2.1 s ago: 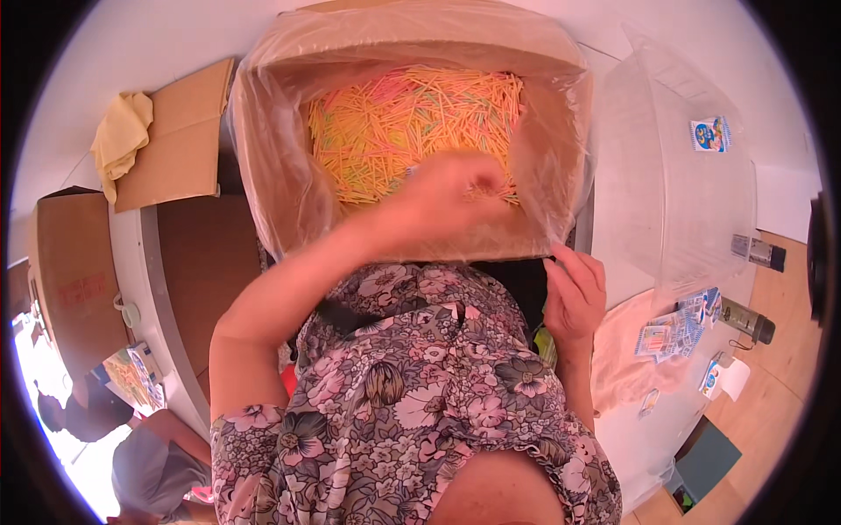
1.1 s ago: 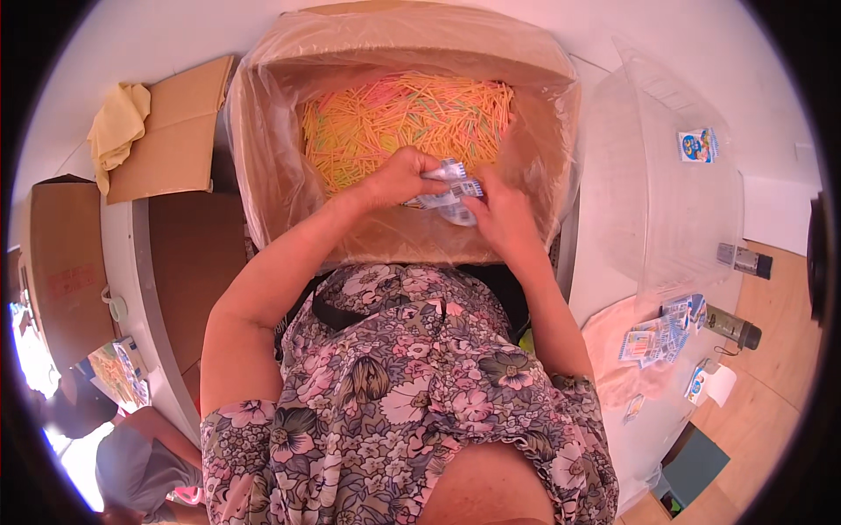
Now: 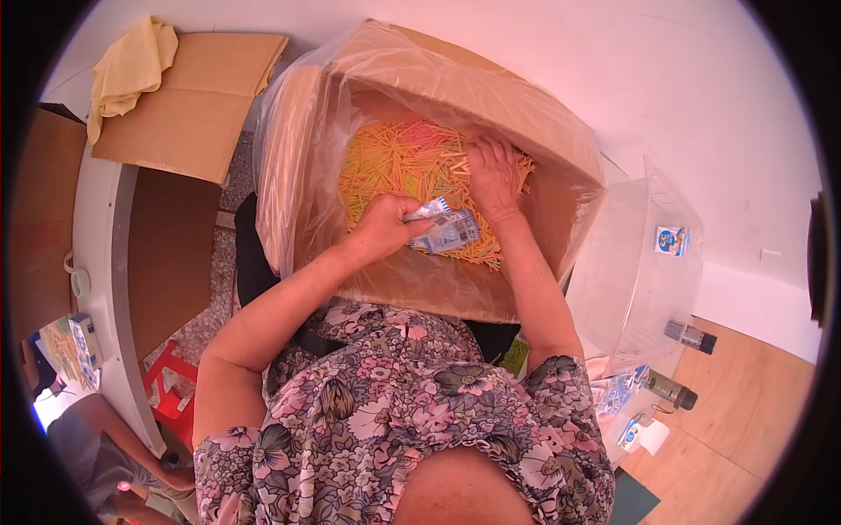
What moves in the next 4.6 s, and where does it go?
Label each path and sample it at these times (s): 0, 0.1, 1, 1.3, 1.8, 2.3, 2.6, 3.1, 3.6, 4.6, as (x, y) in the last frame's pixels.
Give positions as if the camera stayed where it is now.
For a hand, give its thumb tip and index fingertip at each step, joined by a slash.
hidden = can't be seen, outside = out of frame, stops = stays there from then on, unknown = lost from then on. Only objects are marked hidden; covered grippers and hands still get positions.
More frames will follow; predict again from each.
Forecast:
blue and white snack packet: (428, 210) (430, 210) (429, 205) (432, 209) (434, 200) (449, 225) (444, 222) (436, 236) (451, 217) (463, 257)
bunch of yellow candy sticks: hidden (469, 147) (463, 149) (456, 154) (459, 168) (448, 187) (464, 190) (468, 188) (471, 186) (468, 222)
left hand: (428, 224)/(428, 220) (429, 224)/(429, 220) (428, 222)/(429, 221) (427, 227)/(429, 225) (429, 210)/(431, 210) (452, 236)/(458, 226) (445, 230)/(447, 222) (435, 238)/(441, 232) (440, 226)/(446, 222) (454, 263)/(456, 255)
right hand: (478, 157)/(475, 144) (474, 155)/(476, 145) (455, 120)/(456, 127) (462, 123)/(451, 129) (473, 134)/(454, 148) (447, 158)/(429, 146) (438, 181)/(448, 190) (452, 229)/(456, 231) (462, 181)/(460, 195) (456, 209)/(464, 216)

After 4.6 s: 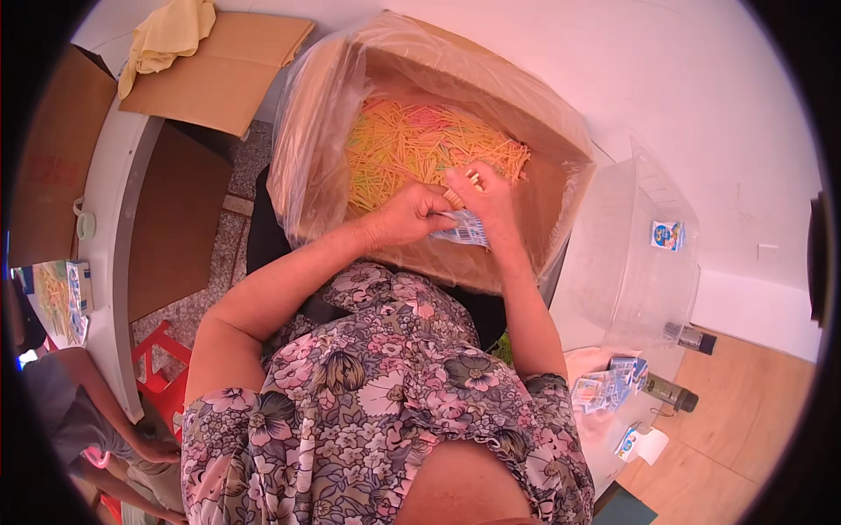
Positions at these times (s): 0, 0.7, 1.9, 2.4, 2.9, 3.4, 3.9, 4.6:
blue and white snack packet: (459, 227) (454, 210) (586, 380) (597, 381) (597, 381) hidden hidden hidden
blue and white snack packet: hidden hidden (453, 207) (451, 206) (462, 220) (418, 200) (423, 201) (424, 195)
bunch of yellow candy sticks: (464, 189) (504, 211) hidden hidden hidden hidden hidden hidden
left hand: (450, 229)/(452, 223) (452, 215)/(460, 206) (433, 214)/(431, 211) (436, 207)/(436, 185) (444, 228)/(453, 221) (407, 206)/(415, 192) (410, 204)/(416, 193) (414, 202)/(417, 192)
right hand: (453, 174)/(460, 184) (506, 176)/(509, 190) (600, 389)/(605, 386) (626, 391)/(638, 388) (476, 226)/(487, 217) (465, 145)/(469, 135) (450, 139)/(452, 145) (446, 109)/(446, 119)

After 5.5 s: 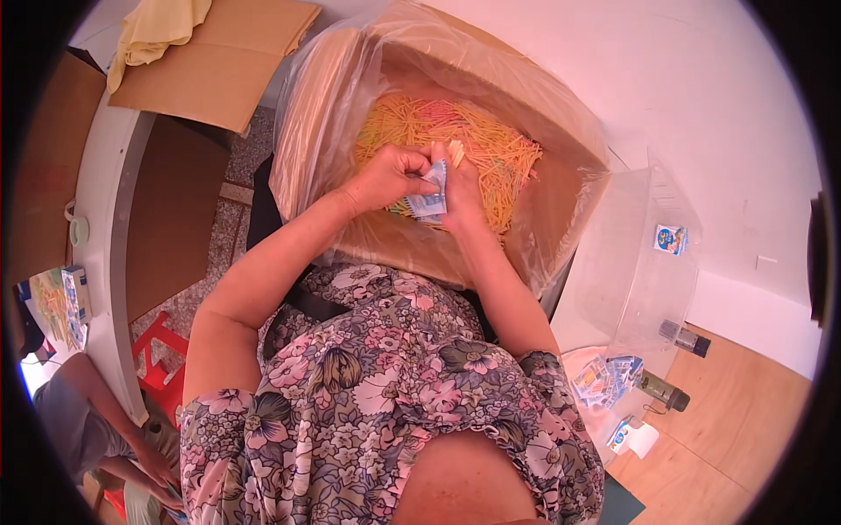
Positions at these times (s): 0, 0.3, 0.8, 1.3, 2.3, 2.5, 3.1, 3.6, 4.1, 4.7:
blue and white snack packet: (427, 192) (441, 194) (446, 207) (431, 193) (447, 182) (446, 189) (448, 193) (455, 196) (452, 187) (577, 376)
bunch of yellow candy sticks: (456, 154) (466, 148) (462, 163) (451, 168) (507, 219) (496, 198) (486, 191) (483, 181) (468, 188) hidden
left hand: (436, 186)/(437, 182) (435, 196)/(435, 191) (443, 207)/(445, 200) (442, 202)/(441, 194) (440, 179)/(442, 181) (441, 186)/(441, 185) (442, 192)/(448, 186) (442, 198)/(449, 191) (442, 186)/(447, 187) (523, 364)/(539, 360)
right hand: (443, 143)/(429, 156) (468, 129)/(437, 134) (462, 142)/(445, 127) (446, 152)/(455, 148) (501, 185)/(501, 200) (488, 159)/(496, 176) (478, 156)/(487, 174) (472, 147)/(485, 155) (485, 168)/(488, 152) (582, 376)/(595, 367)

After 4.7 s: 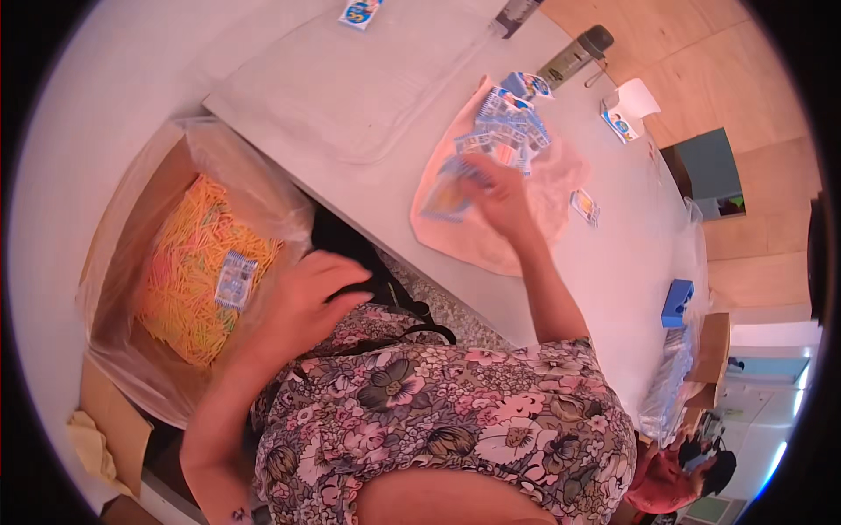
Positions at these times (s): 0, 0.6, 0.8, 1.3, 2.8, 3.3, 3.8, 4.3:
blue and white snack packet: (449, 192) (480, 178) (492, 170) (497, 171) hidden hidden hidden hidden
stack of filled blue and white packets: (497, 147) (497, 147) (508, 151) (510, 156) (485, 193) (487, 185) stops
left hand: (355, 293)/(357, 272) (459, 167)/(467, 140) (482, 158)/(492, 143) (499, 167)/(501, 132) (487, 199)/(489, 173) (491, 207)/(484, 148) (494, 217)/(469, 146) (471, 237)/(464, 157)
right hand: (452, 184)/(448, 162) (527, 181)/(522, 166) (526, 171)/(525, 159) (524, 183)/(528, 174) (504, 177)/(505, 167) (517, 147)/(528, 130) (499, 204)/(496, 161) (505, 200)/(497, 167)

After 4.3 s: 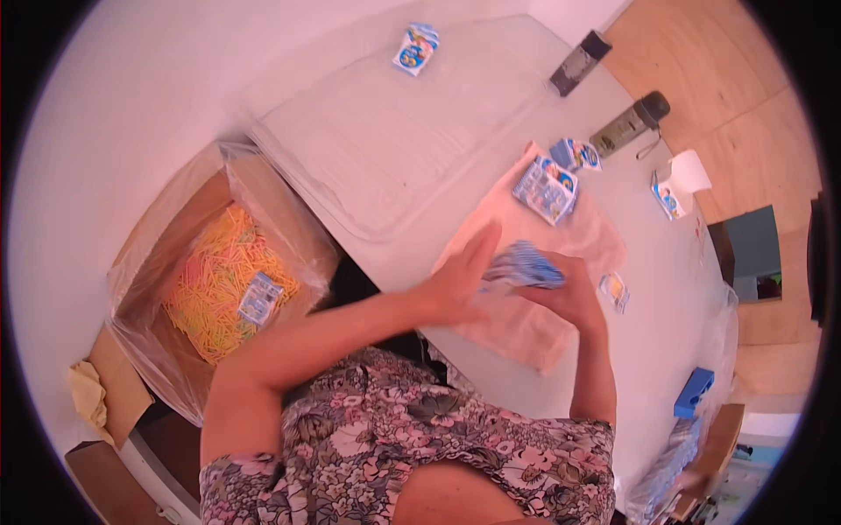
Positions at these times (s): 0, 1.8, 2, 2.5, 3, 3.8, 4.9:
stack of filled blue and white packets: (523, 268) hidden hidden (373, 76) stops
stack of empty blue and white packets: (260, 298) (260, 298) (260, 298) (260, 298) (260, 298) (260, 298) (238, 314)
right hand: (535, 288)/(536, 253) (281, 148)/(275, 110) (274, 302)/(252, 295) (288, 343)/(282, 319) (270, 287)/(265, 277) (275, 276)/(271, 275) (255, 300)/(259, 299)

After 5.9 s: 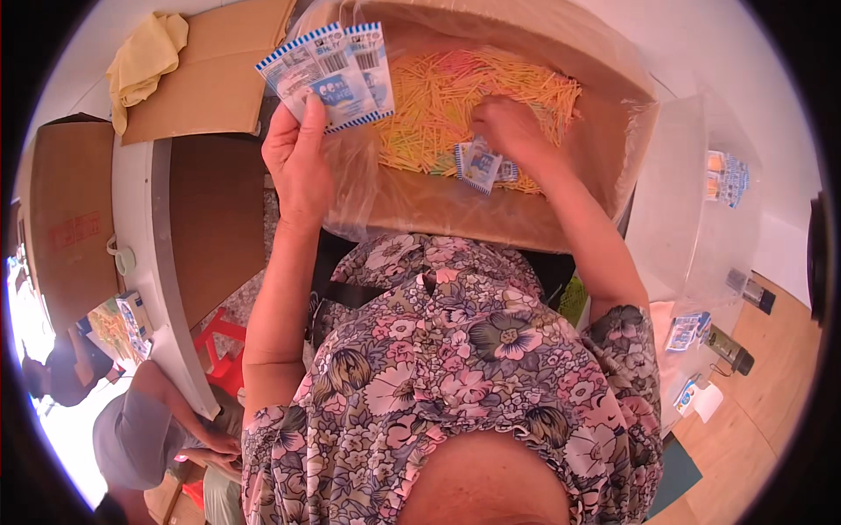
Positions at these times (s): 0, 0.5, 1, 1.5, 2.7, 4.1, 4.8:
blue and white snack packet: (317, 81) (315, 99) (411, 107) (397, 101) (396, 99) (486, 150) (488, 144)
blue and white snack packet: (368, 72) (428, 109) (466, 137) (469, 143) (469, 143) hidden hidden
bunch of pink candy sticks: hidden hidden hidden hidden hidden (466, 102) (549, 175)
left hand: (316, 101)/(326, 89) (309, 124)/(304, 104) (397, 123)/(405, 118) (393, 116)/(399, 103) (394, 114)/(402, 101) (476, 161)/(487, 159) (483, 138)/(490, 139)
right hand: (473, 127)/(481, 125) (406, 91)/(405, 81) (475, 141)/(474, 147) (471, 65)/(466, 53) (483, 95)/(475, 85) (470, 74)/(463, 109) (543, 136)/(540, 153)

